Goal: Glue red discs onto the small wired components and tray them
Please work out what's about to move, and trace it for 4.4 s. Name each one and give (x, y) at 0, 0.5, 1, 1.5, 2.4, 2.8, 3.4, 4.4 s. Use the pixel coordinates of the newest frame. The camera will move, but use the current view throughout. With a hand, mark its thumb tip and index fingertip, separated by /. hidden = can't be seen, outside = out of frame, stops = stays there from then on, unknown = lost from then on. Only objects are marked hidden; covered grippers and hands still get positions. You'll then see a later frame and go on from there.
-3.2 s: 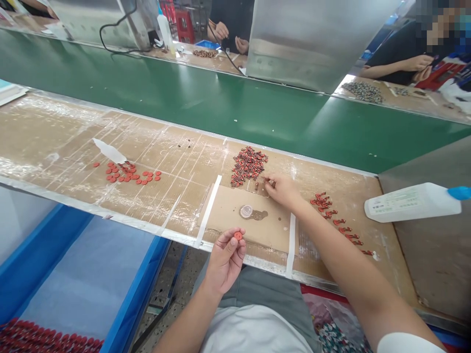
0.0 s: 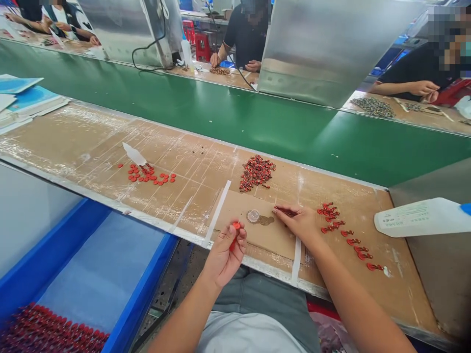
red disc: (236, 226) (239, 224) (238, 224) (239, 223) (251, 227) (250, 228) (254, 231) (262, 232)
small red and black wired component: (284, 210) (270, 209) (262, 212) (264, 210) (260, 226) (259, 227) (262, 230) (272, 232)
left hand: (235, 227)/(235, 220) (237, 226)/(236, 219) (237, 227)/(236, 219) (238, 227)/(238, 219) (250, 230)/(251, 224) (249, 231)/(249, 225) (253, 234)/(252, 227) (264, 239)/(259, 234)
right hand: (275, 210)/(275, 207) (266, 211)/(264, 205) (259, 213)/(255, 210) (262, 212)/(262, 207) (261, 235)/(265, 224) (259, 236)/(261, 227) (261, 237)/(263, 229) (267, 238)/(272, 229)

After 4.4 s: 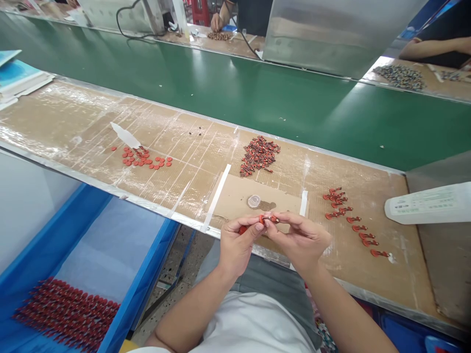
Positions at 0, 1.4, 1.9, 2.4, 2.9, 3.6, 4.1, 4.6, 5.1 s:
red disc: (261, 219) (269, 218) (278, 221) (328, 235) (342, 229) stops
small red and black wired component: (272, 219) (278, 220) (288, 223) (340, 238) (352, 231) (347, 229) stops
red disc: hidden hidden hidden hidden hidden (292, 244) (286, 241) (282, 235) (286, 231)
left hand: (263, 225)/(258, 221) (268, 226)/(266, 218) (279, 229)/(277, 221) (280, 224)/(284, 222) (277, 223)/(281, 221) (284, 218)/(307, 220) (283, 220)/(306, 221) (279, 220)/(299, 222) (282, 225)/(289, 224)
right hand: (267, 224)/(272, 215) (275, 225)/(280, 217) (283, 227)/(290, 218) (333, 238)/(348, 230) (344, 231)/(355, 223) (306, 254)/(310, 239) (292, 250)/(292, 237) (285, 253)/(286, 240) (297, 244)/(300, 238)

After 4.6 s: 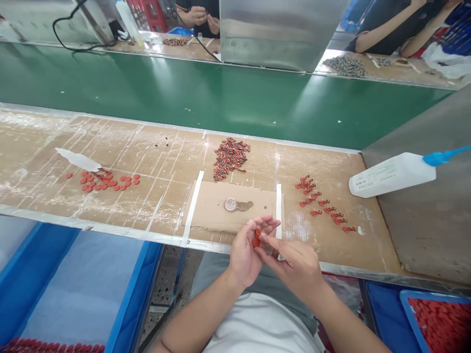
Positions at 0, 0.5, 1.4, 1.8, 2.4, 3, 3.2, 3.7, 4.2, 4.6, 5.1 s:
red disc: (258, 233) (260, 229) (250, 233) (240, 236) (227, 233) stops
small red and black wired component: (241, 170) (241, 170) (241, 170) (241, 170) (244, 171) (246, 189) (244, 191) (243, 190) (243, 191) (248, 190) (234, 200)
left hand: (253, 219)/(271, 218) (256, 224)/(262, 221) (247, 229)/(257, 231) (237, 233)/(243, 228) (226, 237)/(227, 228) (225, 237)/(225, 228) (225, 238)/(225, 229) (224, 237)/(225, 228) (224, 237)/(226, 228) (222, 235)/(224, 226) (223, 234)/(224, 225)
right hand: (264, 250)/(262, 238) (272, 240)/(271, 234) (256, 239)/(250, 222) (246, 246)/(239, 230) (242, 172)/(240, 172) (244, 192)/(245, 195) (243, 193)/(241, 192) (243, 192)/(239, 190) (242, 194)/(236, 192) (246, 195)/(246, 188) (235, 205)/(229, 201)

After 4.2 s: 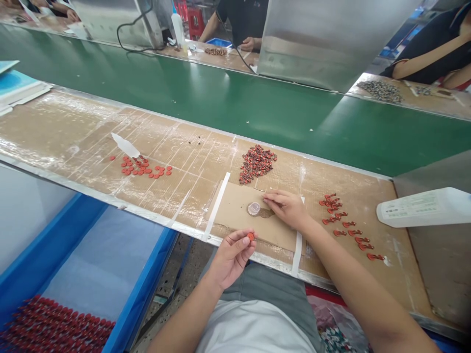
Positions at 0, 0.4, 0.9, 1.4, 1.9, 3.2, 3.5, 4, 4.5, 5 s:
red disc: (251, 235) (249, 234) (250, 233) (250, 232) (253, 228) (255, 231) (256, 231) (263, 233) (266, 230) (268, 232)
small red and black wired component: (268, 198) (275, 198) (261, 205) (260, 206) (269, 219) (264, 231) (264, 233) (272, 234) (277, 231) (280, 234)
left hand: (249, 239)/(250, 231) (248, 237)/(248, 229) (248, 236)/(249, 227) (249, 236)/(250, 228) (250, 228)/(253, 222) (253, 230)/(256, 225) (255, 232)/(257, 227) (262, 234)/(263, 228) (265, 233)/(264, 227) (270, 239)/(267, 232)
right hand: (268, 201)/(261, 198) (274, 203)/(274, 196) (262, 210)/(258, 206) (260, 208)/(256, 205) (270, 226)/(273, 217) (266, 238)/(266, 229) (265, 238)/(263, 231) (271, 241)/(274, 234) (273, 237)/(277, 228) (274, 236)/(280, 228)

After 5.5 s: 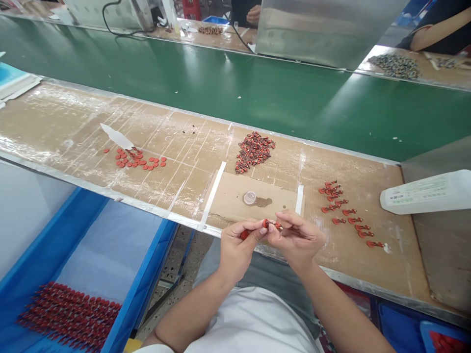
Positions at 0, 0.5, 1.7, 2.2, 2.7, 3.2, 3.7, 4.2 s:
red disc: (265, 224) (268, 225) (271, 220) (274, 223) (333, 231) (349, 230) (348, 230) (344, 229)
small red and black wired component: (277, 226) (280, 226) (282, 220) (285, 222) (343, 235) (358, 234) (357, 232) (350, 230)
left hand: (267, 230)/(266, 225) (270, 232)/(268, 228) (271, 229)/(268, 221) (273, 232)/(270, 223) (260, 220)/(265, 219) (257, 218)/(266, 217) (257, 218)/(266, 218) (267, 219)/(287, 219)
right hand: (270, 225)/(275, 215) (272, 225)/(278, 212) (275, 223)/(283, 215) (280, 226)/(289, 218) (335, 237)/(349, 232) (348, 232)/(359, 225) (351, 233)/(362, 226) (316, 254)/(326, 242)

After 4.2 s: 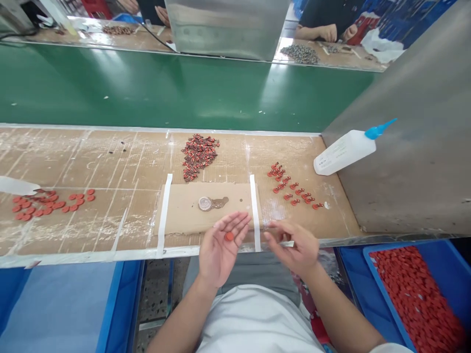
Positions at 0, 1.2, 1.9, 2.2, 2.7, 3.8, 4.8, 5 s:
red disc: (230, 236) (230, 236) (234, 239) (238, 237) (245, 234) (213, 231) (194, 232) (194, 232)
left hand: (220, 221)/(238, 214) (227, 221)/(243, 212) (237, 245)/(248, 217) (233, 236)/(243, 220) (221, 235)/(240, 221) (210, 235)/(211, 227) (191, 235)/(191, 227) (191, 235)/(192, 227)
right hand: (272, 235)/(275, 223) (238, 243)/(235, 228) (240, 244)/(238, 232) (243, 236)/(246, 224) (248, 232)/(256, 224) (215, 234)/(228, 224) (217, 154)/(216, 150) (217, 155)/(217, 153)

